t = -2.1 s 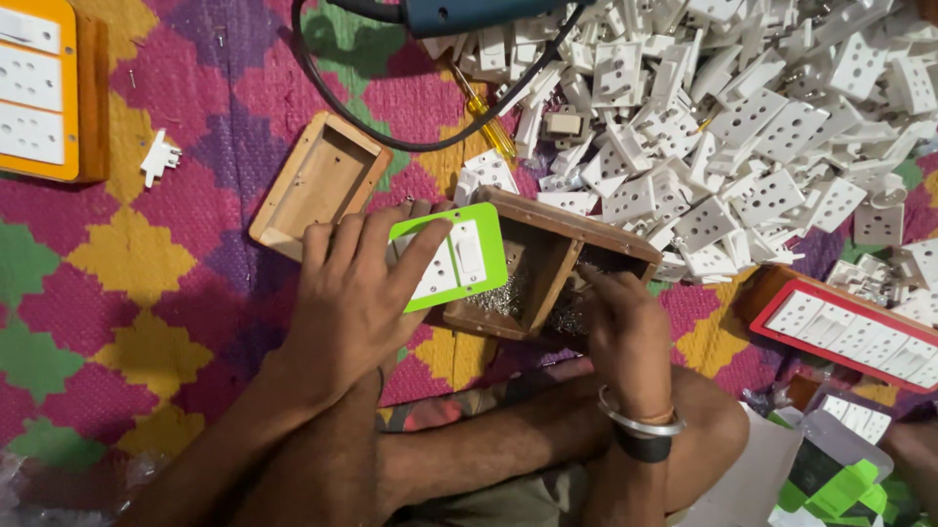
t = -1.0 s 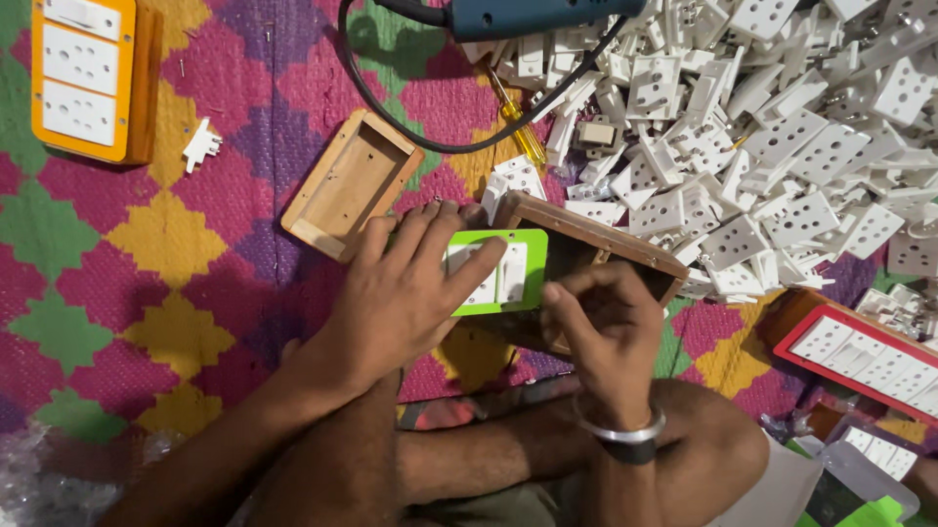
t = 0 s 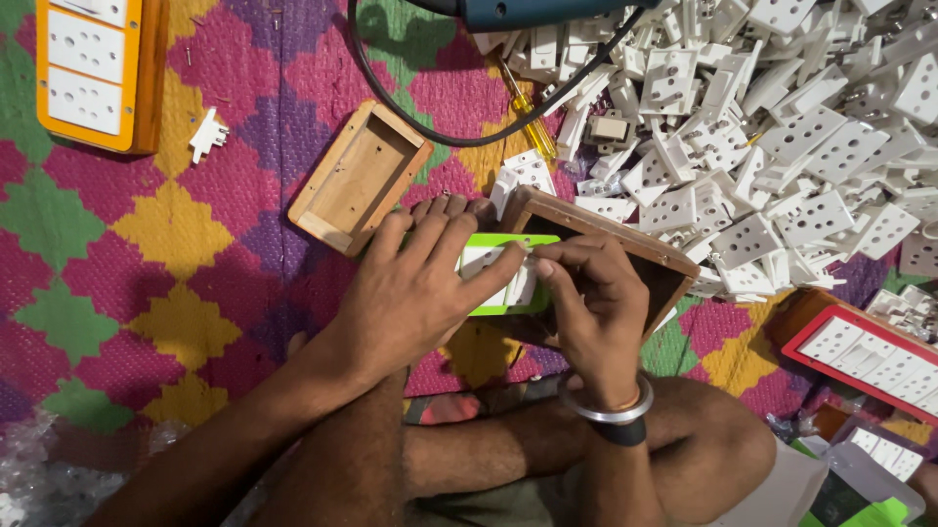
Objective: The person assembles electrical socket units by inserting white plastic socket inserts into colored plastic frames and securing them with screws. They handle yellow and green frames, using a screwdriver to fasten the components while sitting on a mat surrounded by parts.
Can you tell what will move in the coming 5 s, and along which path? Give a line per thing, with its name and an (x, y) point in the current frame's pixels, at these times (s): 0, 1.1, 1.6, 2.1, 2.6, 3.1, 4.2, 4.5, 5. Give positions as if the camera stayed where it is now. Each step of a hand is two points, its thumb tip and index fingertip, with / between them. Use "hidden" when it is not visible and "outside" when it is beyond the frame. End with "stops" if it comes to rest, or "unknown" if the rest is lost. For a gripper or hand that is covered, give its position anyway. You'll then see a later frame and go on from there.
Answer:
green faceplate with white sockets: (495, 275) (510, 278) (467, 259) (463, 262) (469, 271) (468, 272) (452, 256) stops
left hand: (474, 272)/(514, 235) (471, 339)/(541, 294) (436, 287)/(476, 209) (429, 283)/(473, 216) (437, 292)/(480, 227) (435, 294)/(479, 228) (403, 260)/(470, 239) (404, 254)/(470, 240) (413, 260)/(471, 249)
right hand: (540, 265)/(542, 254) (580, 261)/(565, 237) (505, 292)/(506, 287) (525, 280)/(533, 276) (535, 258)/(527, 261) (531, 263)/(526, 264) (498, 303)/(512, 245) (498, 306)/(508, 249) (511, 295)/(524, 290)

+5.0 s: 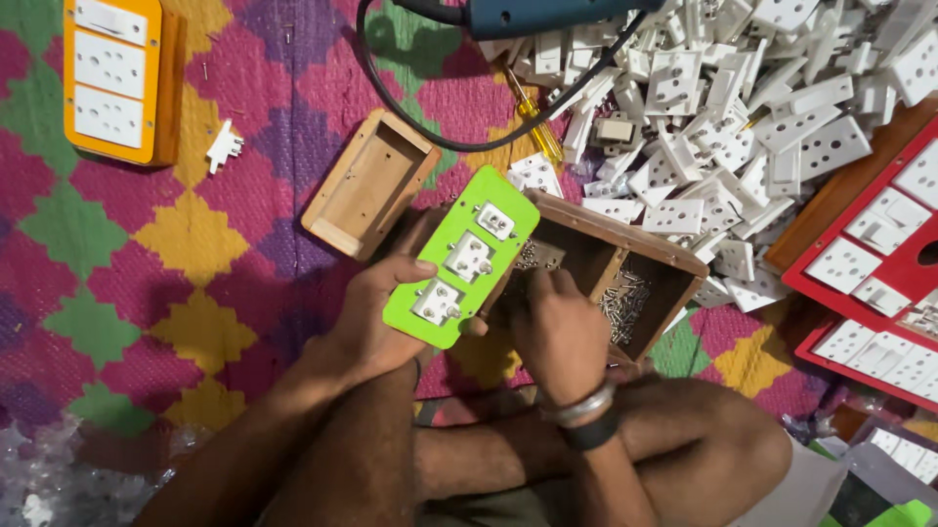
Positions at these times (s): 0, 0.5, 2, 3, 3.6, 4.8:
green faceplate with white sockets: (462, 258) (469, 263) (513, 284) (439, 214) (326, 115) (34, 42)
small light wooden back box: (369, 184) (369, 184) (369, 184) (369, 184) (345, 132) (96, 62)
left hand: (425, 263)/(482, 251) (436, 276)/(468, 210) (491, 335)/(526, 252) (452, 264)/(447, 196) (387, 168)/(377, 107) (473, 277)/(480, 217)
right hand: (522, 296)/(534, 291) (518, 299)/(512, 279) (549, 270)/(561, 273) (600, 254)/(598, 254) (575, 253)/(573, 252) (550, 251)/(552, 243)

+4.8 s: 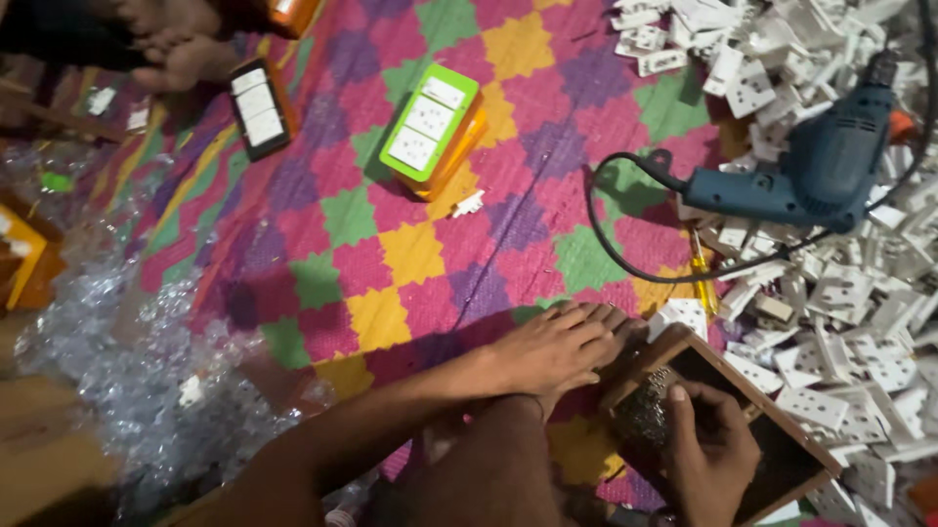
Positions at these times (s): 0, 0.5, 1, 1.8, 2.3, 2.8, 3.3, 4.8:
green faceplate with white sockets: (429, 123) (429, 123) (429, 123) (429, 123) (425, 105) (526, 209) (537, 226) (572, 226)
small light wooden back box: (444, 139) (444, 139) (444, 139) (444, 139) hidden hidden hidden (558, 257)
red switchboard with round hole: outside outside outside (642, 272) (556, 251) stops
blue electric drill: (821, 164) (821, 164) (821, 164) (821, 164) (821, 164) (870, 213) outside (663, 385)
left hand: (598, 384)/(627, 337) (565, 393)/(576, 359) (549, 380)/(579, 334) (564, 365)/(622, 272) (471, 152)/(395, 48) (518, 255)/(510, 146) (523, 275)/(526, 185) (568, 233)/(592, 187)
right hand: (680, 393)/(683, 388) (649, 393)/(657, 393) (745, 411)/(769, 414) (624, 370)/(671, 279) (764, 168)/(738, 186) (820, 212)/(829, 203) outside (612, 446)/(638, 388)

